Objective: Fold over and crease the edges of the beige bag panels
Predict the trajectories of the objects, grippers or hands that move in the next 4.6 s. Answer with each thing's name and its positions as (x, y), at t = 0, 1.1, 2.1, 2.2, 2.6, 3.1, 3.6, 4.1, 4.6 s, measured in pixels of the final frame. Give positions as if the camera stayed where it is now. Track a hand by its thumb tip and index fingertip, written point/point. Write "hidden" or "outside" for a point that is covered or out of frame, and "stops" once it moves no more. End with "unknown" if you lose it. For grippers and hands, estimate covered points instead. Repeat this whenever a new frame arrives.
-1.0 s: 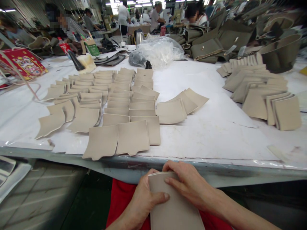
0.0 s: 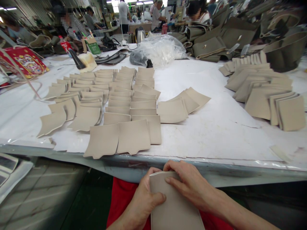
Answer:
beige leather bag panel: (174, 205) (174, 205) (174, 205) (174, 205) (174, 205) (173, 205) (173, 206) (172, 205) (164, 202)
left hand: (167, 198)/(162, 178) (169, 198)/(161, 173) (168, 199)/(160, 172) (166, 200)/(160, 171) (163, 202)/(161, 172) (167, 199)/(162, 171) (165, 203)/(162, 171) (161, 199)/(164, 171) (160, 182)/(161, 185)
right hand: (170, 179)/(166, 176) (170, 179)/(166, 177) (170, 179)/(166, 177) (170, 179)/(166, 178) (170, 179)/(166, 177) (170, 180)/(166, 178) (170, 180)/(166, 178) (170, 180)/(166, 178) (173, 186)/(167, 185)

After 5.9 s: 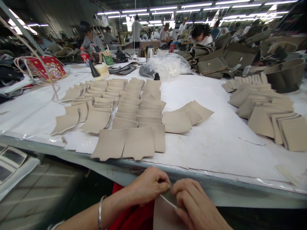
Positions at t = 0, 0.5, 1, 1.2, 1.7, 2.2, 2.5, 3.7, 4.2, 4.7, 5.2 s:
beige leather bag panel: (169, 217) (174, 207) (168, 223) (166, 220) (166, 219) (169, 219) (169, 221) (181, 221) (176, 225) stops
left hand: (164, 189)/(167, 195) (165, 198)/(167, 186) (160, 201)/(162, 200) (159, 202)/(161, 203) (156, 200)/(161, 206) (166, 200)/(165, 209) (168, 201)/(162, 212) (178, 201)/(179, 214) (174, 201)/(175, 210) (165, 195)/(162, 203) (163, 192)/(160, 199)

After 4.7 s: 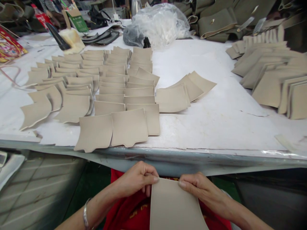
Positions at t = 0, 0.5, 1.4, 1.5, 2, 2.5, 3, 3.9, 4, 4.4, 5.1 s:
beige leather bag panel: (175, 208) (175, 206) (178, 200) stops
left hand: (161, 180)/(159, 186) (159, 176)/(156, 183) (169, 181)/(165, 172) (172, 194)/(168, 177) (167, 198)/(165, 179) (172, 197)/(167, 177) (170, 197)/(166, 177) (171, 200)/(166, 176) (170, 199)/(165, 176) (171, 199)/(166, 176) (167, 196)/(164, 173)
right hand: (178, 182)/(191, 195) (184, 181)/(193, 195) (182, 175)/(194, 188) (180, 175)/(192, 188) (179, 174)/(189, 188) (178, 173)/(189, 186) (178, 175)/(188, 188) (179, 173)/(188, 187) (178, 173)/(188, 187) (179, 174)/(189, 187) (182, 173)/(182, 177)

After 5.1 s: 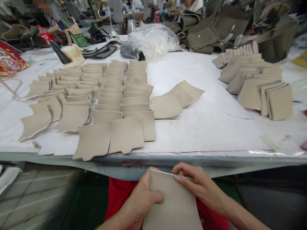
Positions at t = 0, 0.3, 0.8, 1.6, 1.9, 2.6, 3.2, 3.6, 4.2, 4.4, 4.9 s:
left hand: (162, 199)/(160, 177) (165, 189)/(158, 169) (160, 185)/(165, 190) (157, 196)/(166, 192) (159, 188)/(164, 194) (149, 189)/(144, 197) (162, 183)/(165, 190) (159, 186)/(166, 190) (163, 180)/(162, 188) (157, 172)/(153, 180) (162, 185)/(165, 194)
right hand: (176, 176)/(176, 180) (178, 184)/(170, 180) (176, 185)/(171, 178) (174, 184)/(167, 178) (174, 185)/(167, 178) (175, 182)/(168, 179) (175, 183)/(168, 177) (174, 184)/(166, 178) (174, 183)/(166, 178) (174, 182)/(166, 179) (174, 185)/(166, 179)

